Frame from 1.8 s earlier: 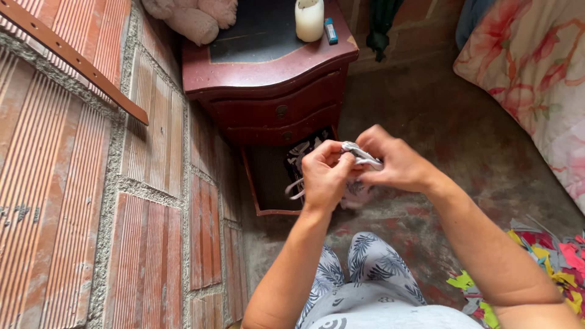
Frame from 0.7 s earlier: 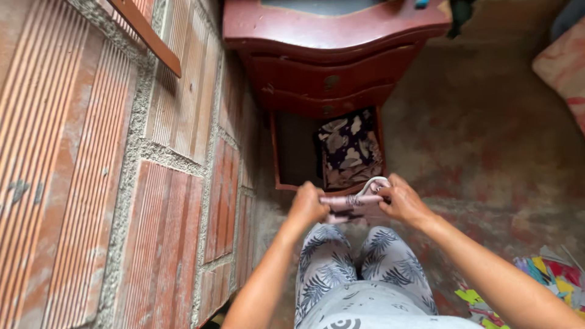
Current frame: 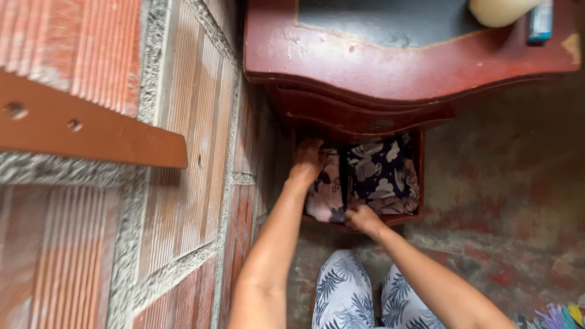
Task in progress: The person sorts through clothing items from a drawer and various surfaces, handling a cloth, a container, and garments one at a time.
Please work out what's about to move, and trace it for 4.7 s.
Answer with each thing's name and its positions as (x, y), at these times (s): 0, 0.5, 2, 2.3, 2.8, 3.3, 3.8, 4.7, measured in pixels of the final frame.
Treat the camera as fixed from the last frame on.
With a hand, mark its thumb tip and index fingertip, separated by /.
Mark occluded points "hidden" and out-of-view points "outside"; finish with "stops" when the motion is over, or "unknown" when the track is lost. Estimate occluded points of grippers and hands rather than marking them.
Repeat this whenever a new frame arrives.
left hand: (322, 153)/(322, 140) (324, 226)/(321, 241) (416, 59)/(404, 17) (415, 63)/(406, 19) (414, 59)/(406, 10) (408, 63)/(400, 21) (404, 67)/(397, 27) (404, 77)/(395, 42)
right hand: (344, 211)/(343, 215) (390, 227)/(384, 231) (434, 107)/(447, 65) (412, 116)/(422, 82) (403, 136)/(410, 101) (433, 118)/(419, 78) outside outside

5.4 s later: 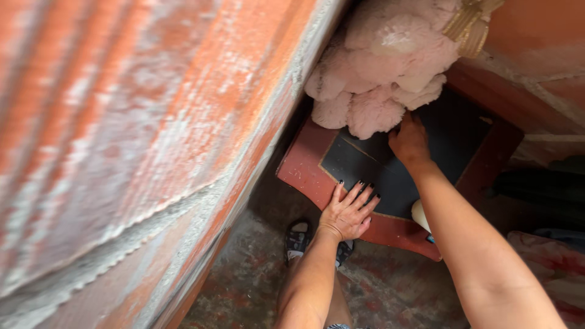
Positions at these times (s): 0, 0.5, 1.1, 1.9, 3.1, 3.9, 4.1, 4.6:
white spiral hair tie: hidden (396, 208) outside outside outside outside outside outside
left hand: (368, 221)/(376, 198) (371, 223)/(378, 201) outside outside outside outside outside outside
right hand: (392, 131)/(400, 113) (415, 221)/(407, 215) outside outside outside outside outside outside

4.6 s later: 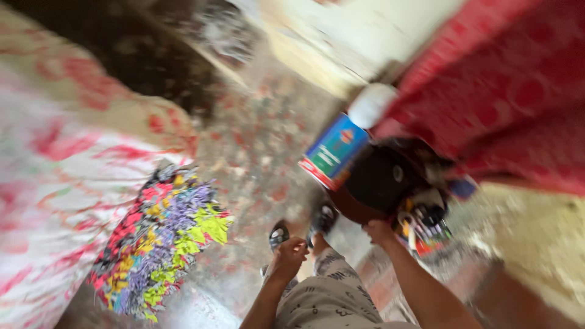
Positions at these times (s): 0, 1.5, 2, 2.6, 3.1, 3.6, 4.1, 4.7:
gray cleaning cloth: (224, 32) (224, 32) (213, 28) (134, 122) (84, 222) outside outside outside
left hand: (304, 245)/(306, 245) (222, 107)/(226, 107) (214, 101)/(218, 101) (141, 121)/(142, 120) (91, 238)/(85, 235) outside outside outside
right hand: (361, 222)/(358, 222) (215, 25)/(217, 17) (206, 49)/(205, 48) (120, 84)/(117, 84) (47, 207)/(43, 208) outside outside outside

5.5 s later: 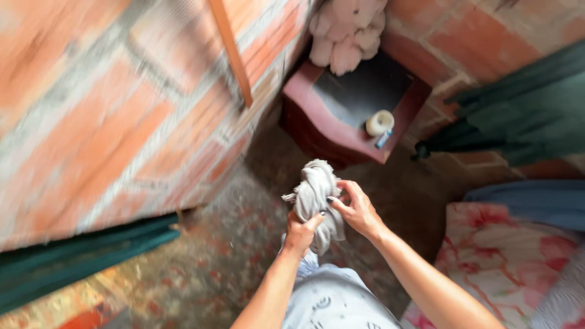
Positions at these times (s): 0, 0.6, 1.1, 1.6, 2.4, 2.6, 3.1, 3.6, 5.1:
pink plush toy: (347, 29) (347, 29) (355, 3) (361, 0) (344, 29) stops
gray cleaning cloth: (316, 201) (303, 70) (299, 87) (350, 91) (324, 111) (339, 111) (390, 77) (347, 112) (399, 118)
cream pillar candle: (379, 123) (379, 123) (379, 123) (379, 123) (379, 123) (376, 121) (428, 126) (378, 78) (367, 79)
small blue box: (383, 140) (383, 140) (383, 140) (383, 140) (383, 140) (383, 140) (383, 140) (383, 140) (419, 145)
left hand: (322, 214)/(320, 196) (321, 91)/(306, 73) (333, 77)/(324, 61) (375, 79)/(380, 68) (341, 125)/(335, 108) (358, 125)/(353, 108) (405, 89)/(408, 73) (357, 125)/(370, 117) (403, 128)/(415, 126)
right hand: (333, 200)/(339, 186) outside outside outside (378, 102)/(387, 74) (376, 125)/(380, 105) (426, 125)/(440, 107) (378, 84)/(384, 61) (423, 151)/(428, 144)

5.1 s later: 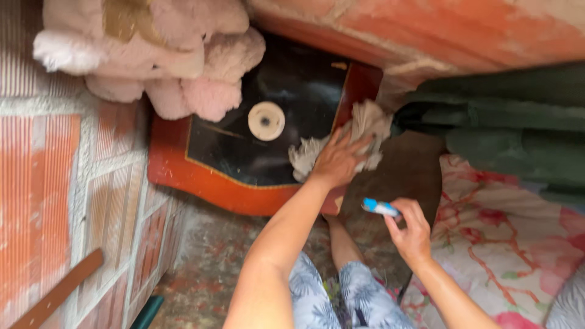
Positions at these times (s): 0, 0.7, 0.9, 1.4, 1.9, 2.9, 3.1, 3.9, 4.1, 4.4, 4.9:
gray cleaning cloth: (346, 142) (205, 171) (163, 159) (297, 194) (259, 187) outside outside outside outside outside outside
small blue box: (380, 207) (328, 186) (321, 164) (312, 151) (314, 154) (314, 154) (314, 154) hidden hidden hidden hidden
left hand: (354, 165)/(370, 154) (209, 190)/(204, 170) (183, 171)/(174, 151) (295, 213)/(297, 204) (269, 194)/(268, 183) outside outside outside outside outside outside
right hand: (387, 215)/(393, 207) (331, 195)/(335, 184) (324, 173)/(329, 164) (319, 160)/(321, 148) (349, 199)/(349, 182) outside/(252, 323) outside outside outside outside outside

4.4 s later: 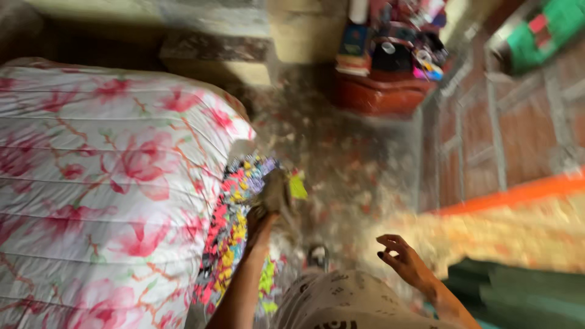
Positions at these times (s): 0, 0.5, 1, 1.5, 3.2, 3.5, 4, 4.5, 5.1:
gray cleaning cloth: (272, 199) (284, 155) (269, 101) (221, 40) outside outside outside outside outside
left hand: (277, 214)/(273, 209) (284, 149)/(280, 148) (264, 97)/(263, 104) (225, 40)/(223, 48) outside outside outside outside outside
right hand: (381, 258)/(379, 244) (341, 139)/(336, 125) (326, 65)/(320, 68) (272, 20)/(270, 23) outside outside outside outside outside

